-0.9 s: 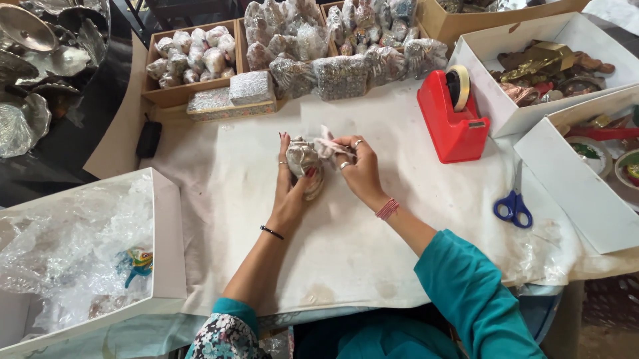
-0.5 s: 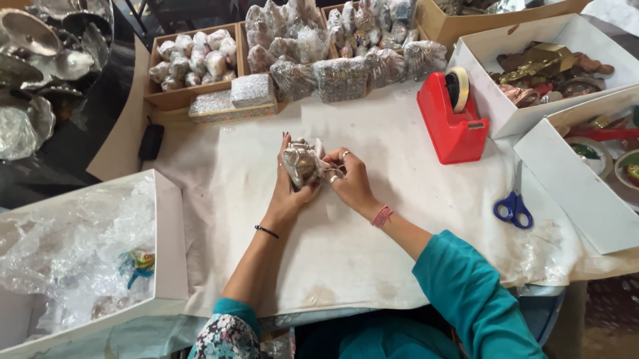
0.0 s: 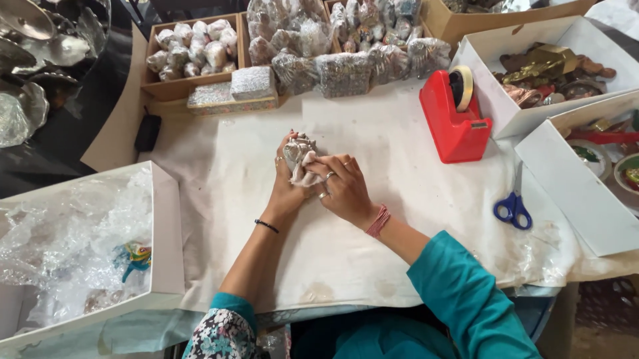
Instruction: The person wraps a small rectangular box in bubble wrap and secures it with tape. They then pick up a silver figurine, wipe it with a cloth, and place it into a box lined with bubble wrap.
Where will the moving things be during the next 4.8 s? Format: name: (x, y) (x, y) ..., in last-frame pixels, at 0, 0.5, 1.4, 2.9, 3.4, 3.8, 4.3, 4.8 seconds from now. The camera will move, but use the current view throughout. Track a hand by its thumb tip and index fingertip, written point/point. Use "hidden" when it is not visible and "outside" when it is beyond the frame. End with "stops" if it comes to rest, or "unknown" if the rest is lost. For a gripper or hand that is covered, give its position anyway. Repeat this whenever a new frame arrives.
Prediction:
silver figurine: (299, 157) (299, 156) (301, 161) (302, 157) (306, 155) (317, 146) (315, 138) (322, 135)
small white wiping cloth: (308, 172) (308, 167) (316, 150) (322, 146) (338, 158) (421, 104) (419, 122) (426, 119)
left hand: (323, 182)/(292, 134) (316, 180)/(292, 133) (321, 177)/(305, 155) (316, 178)/(309, 151) (316, 175)/(301, 152) (320, 165)/(300, 138) (318, 160)/(279, 138) (315, 283)/(286, 243)
right hand: (319, 180)/(310, 166) (319, 172)/(314, 161) (321, 168)/(319, 154) (327, 164)/(325, 155) (351, 161)/(348, 156) (423, 121)/(418, 119) (397, 134)/(395, 126) (389, 135)/(390, 129)

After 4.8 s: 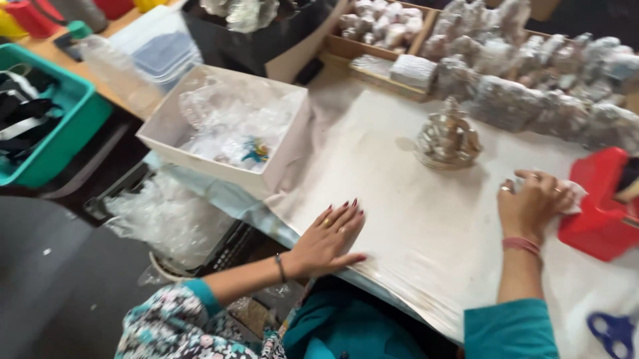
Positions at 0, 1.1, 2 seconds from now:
left hand: (362, 256)/(359, 211) (227, 246)/(228, 237) (175, 188)/(159, 191)
right hand: (510, 185)/(515, 180) (290, 303)/(284, 294) (243, 258)/(228, 238)

